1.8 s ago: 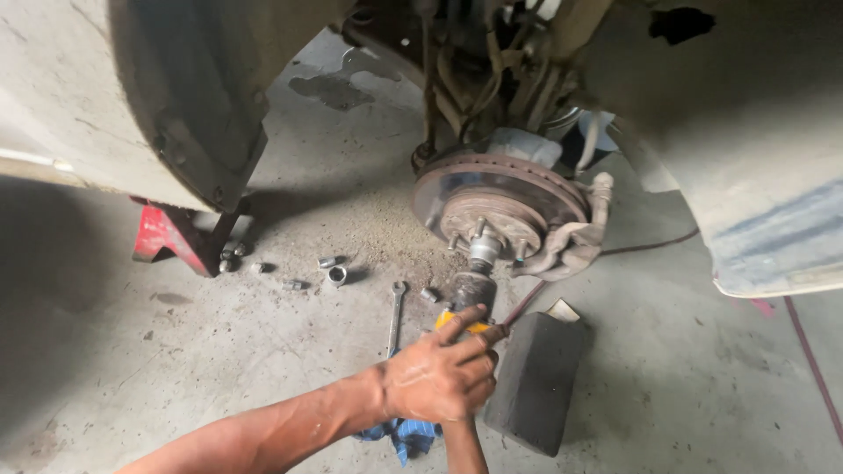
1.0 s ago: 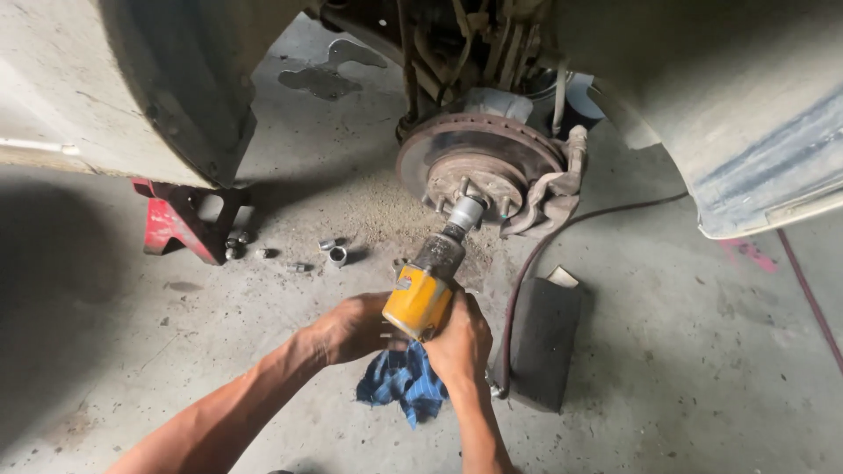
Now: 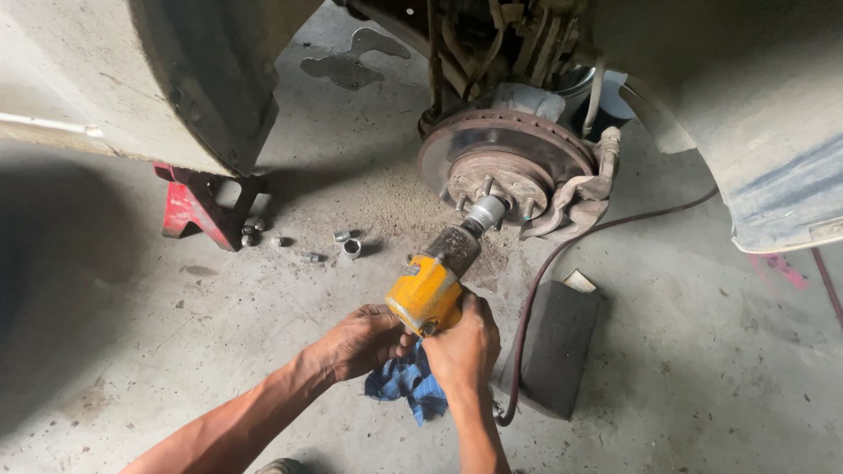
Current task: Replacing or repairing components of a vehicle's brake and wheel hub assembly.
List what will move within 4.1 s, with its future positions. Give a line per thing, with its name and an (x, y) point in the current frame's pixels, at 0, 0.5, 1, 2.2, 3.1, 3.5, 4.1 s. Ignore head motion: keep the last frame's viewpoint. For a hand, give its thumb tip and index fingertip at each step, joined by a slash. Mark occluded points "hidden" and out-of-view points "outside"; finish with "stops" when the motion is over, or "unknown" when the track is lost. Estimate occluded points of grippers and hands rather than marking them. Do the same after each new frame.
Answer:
yellow pneumatic impact wrench: (437, 274) (440, 277) (478, 292) (475, 293) (460, 318) (471, 280) (482, 298)
red air hose: (540, 273) (539, 277) (530, 261) (529, 271) (526, 282) (525, 256) hidden
left hand: (404, 315)/(414, 320) (401, 274)/(424, 292) (498, 244)/(474, 238) (469, 206)/(486, 210) (466, 230)/(493, 251) (474, 206)/(479, 222) (472, 219)/(476, 214)
right hand: (428, 328)/(453, 298) (434, 329)/(459, 302) (453, 317)/(480, 295) (445, 320)/(452, 306) (436, 341)/(451, 325) (455, 319)/(481, 292) (448, 321)/(452, 308)

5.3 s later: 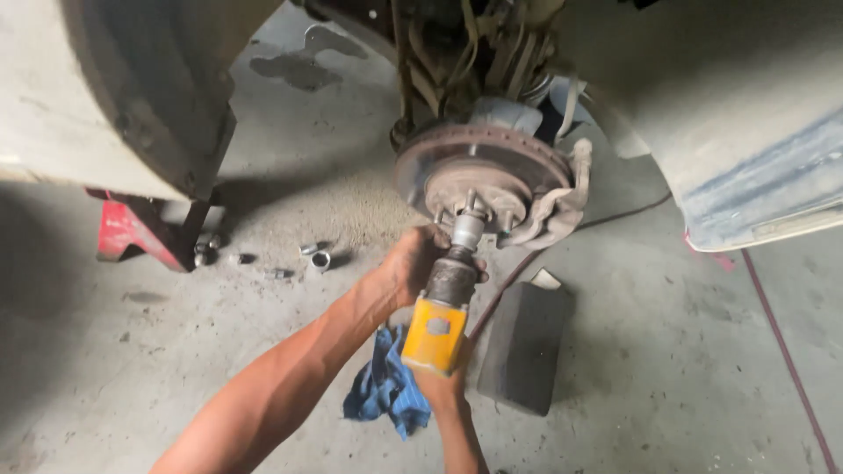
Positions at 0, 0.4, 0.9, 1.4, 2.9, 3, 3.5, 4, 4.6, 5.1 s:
yellow pneumatic impact wrench: (443, 309) (410, 353) (460, 300) (459, 308) (455, 314) (453, 318) (456, 309) (428, 335) (390, 390) (385, 387)
silver combination wrench: (380, 294) (380, 294) (380, 294) (380, 294) (380, 294) (380, 294) (380, 294) (380, 294) (380, 294) (309, 299)
red air hose: (501, 292) (498, 302) (502, 274) hidden hidden hidden (499, 286) (504, 289) (488, 301) (488, 301)
dark metal nut: hidden hidden hidden hidden hidden hidden hidden hidden (512, 335) (472, 336)
left hand: (443, 246)/(473, 249) (405, 286)/(429, 292) (465, 221)/(482, 232) (453, 226)/(465, 222) (451, 225)/(493, 223) (452, 226)/(492, 225) (454, 228)/(491, 225) (447, 227)/(447, 219) (400, 391)/(405, 347) (346, 346)/(341, 326)
right hand: (407, 337)/(415, 334) (388, 386)/(401, 365) (447, 340)/(467, 309) (439, 343)/(451, 324) (408, 320)/(413, 329) (410, 328)/(419, 332) (426, 353)/(450, 331) (423, 368)/(445, 335) (491, 326)/(494, 314) (455, 333)/(457, 324)

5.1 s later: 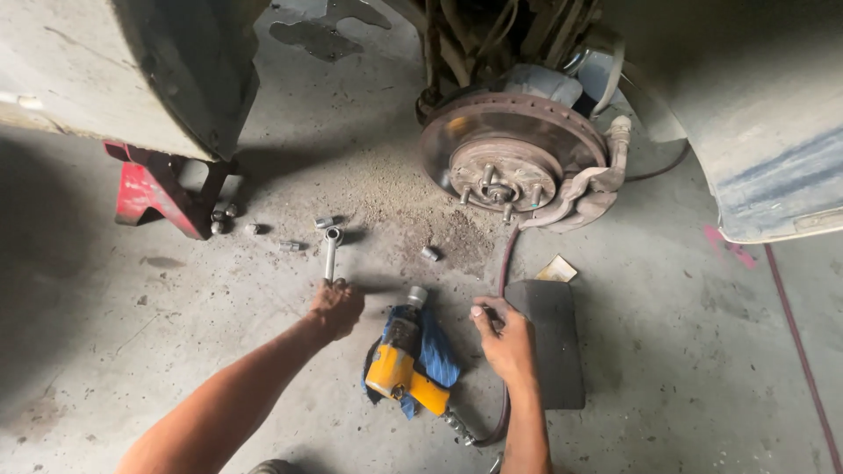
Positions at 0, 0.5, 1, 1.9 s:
dark metal nut: (491, 315) (441, 360) (433, 347) (449, 333)
left hand: (361, 319)/(357, 299) (343, 310)/(336, 303) (458, 229)/(464, 233) (466, 285)/(461, 295)
right hand: (474, 311)/(476, 303) (430, 356)/(436, 352) (416, 343)/(423, 348) (434, 335)/(439, 326)

